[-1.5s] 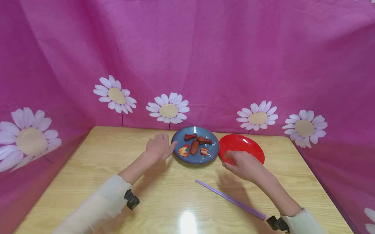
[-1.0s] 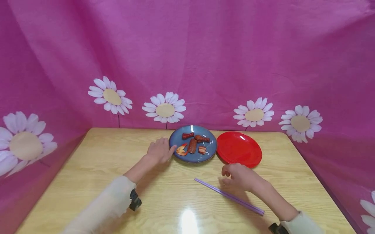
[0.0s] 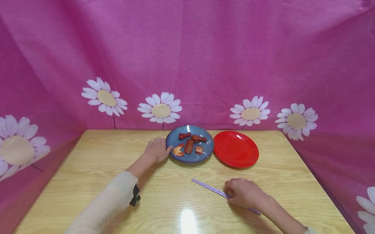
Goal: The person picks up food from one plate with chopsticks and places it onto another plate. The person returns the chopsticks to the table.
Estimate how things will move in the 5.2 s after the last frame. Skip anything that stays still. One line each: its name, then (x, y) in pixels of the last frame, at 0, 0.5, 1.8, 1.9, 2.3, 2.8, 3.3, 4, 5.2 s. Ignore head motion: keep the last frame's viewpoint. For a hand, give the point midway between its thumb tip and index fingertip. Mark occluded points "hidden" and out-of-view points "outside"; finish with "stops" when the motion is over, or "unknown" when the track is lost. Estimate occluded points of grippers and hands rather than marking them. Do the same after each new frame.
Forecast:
pair of purple chopsticks: (226, 196) (226, 196) (227, 192) (227, 190) (226, 183) (223, 173) (224, 168) (218, 165) (230, 154)
right hand: (229, 195) (229, 195) (232, 191) (232, 190) (229, 185) (226, 174) (223, 171) (216, 167) (227, 149)

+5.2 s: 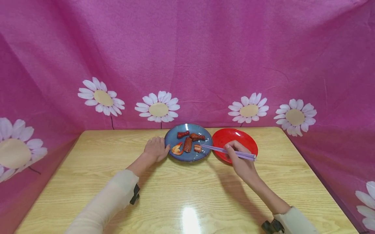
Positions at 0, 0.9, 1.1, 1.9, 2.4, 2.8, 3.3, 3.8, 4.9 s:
pair of purple chopsticks: (229, 152) (225, 151) (222, 151) (217, 149) (221, 146) (222, 144) (229, 141) (245, 139) (246, 144)
small striped pork belly piece: (197, 148) (197, 148) (197, 148) (197, 147) (198, 146) (199, 145) (205, 140) (219, 137) (222, 144)
right hand: (226, 147) (221, 147) (219, 147) (214, 144) (219, 138) (222, 137) (231, 134) (246, 132) (247, 137)

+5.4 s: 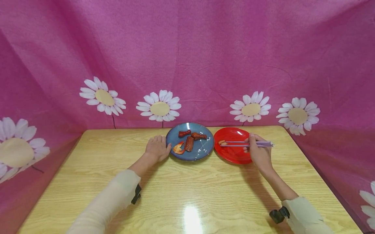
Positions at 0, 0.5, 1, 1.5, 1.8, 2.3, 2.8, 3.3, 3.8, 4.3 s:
pair of purple chopsticks: (247, 144) (247, 142) (243, 138) (232, 135) (228, 134) (225, 132) (222, 131) (223, 135) (226, 136) (236, 134)
brown chicken drumstick: (199, 136) (199, 136) (199, 136) (199, 136) (199, 136) (199, 136) (198, 136) (198, 137) (199, 135) (207, 130)
right hand: (247, 137) (246, 135) (242, 131) (232, 129) (227, 127) (224, 125) (222, 124) (224, 127) (228, 129) (238, 126)

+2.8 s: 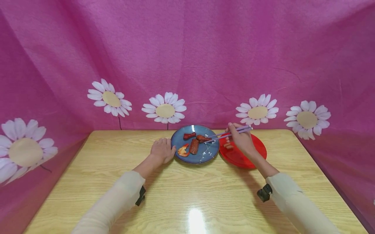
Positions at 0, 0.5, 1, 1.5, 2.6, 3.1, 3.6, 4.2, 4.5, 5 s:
pair of purple chopsticks: (228, 134) (228, 138) (231, 139) (241, 137) (260, 142) (262, 143) (261, 140) (243, 134) (235, 134) (226, 139)
brown chicken drumstick: (203, 138) (203, 139) (203, 137) (212, 133) (231, 138) (233, 140) (235, 142) stops
right hand: (228, 127) (230, 130) (234, 131) (244, 129) (263, 134) (264, 136) (262, 133) (243, 128) (235, 126) (229, 131)

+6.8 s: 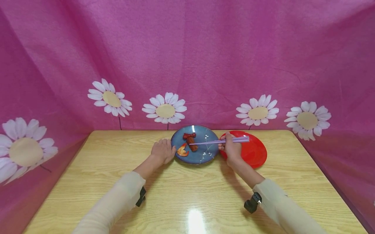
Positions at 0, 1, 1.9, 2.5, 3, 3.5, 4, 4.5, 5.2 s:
pair of purple chopsticks: (219, 142) (240, 136) (268, 140) (278, 142) (278, 144) (277, 145) (278, 145) (279, 145) (278, 141)
brown chicken wing piece: (192, 144) (210, 136) (233, 137) (243, 138) (245, 141) stops
right hand: (225, 134) (245, 130) (270, 134) (281, 136) (282, 137) (281, 137) (281, 138) (282, 138) (278, 134)

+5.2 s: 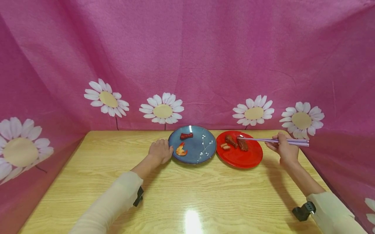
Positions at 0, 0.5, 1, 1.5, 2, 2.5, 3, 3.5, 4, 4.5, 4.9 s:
pair of purple chopsticks: (273, 140) (250, 135) (229, 133) (217, 133) (212, 132) (209, 131) (208, 132) (210, 132) (219, 131) (233, 130) (244, 129)
dark red meat piece: (186, 136) (186, 136) (186, 136) (186, 136) (186, 136) (186, 136) (186, 138) (187, 136) (192, 133) (204, 130) (212, 128)
right hand: (274, 133) (251, 127) (228, 125) (218, 126) (213, 126) (210, 124) (210, 125) (214, 125) (222, 124) (237, 123) (248, 123)

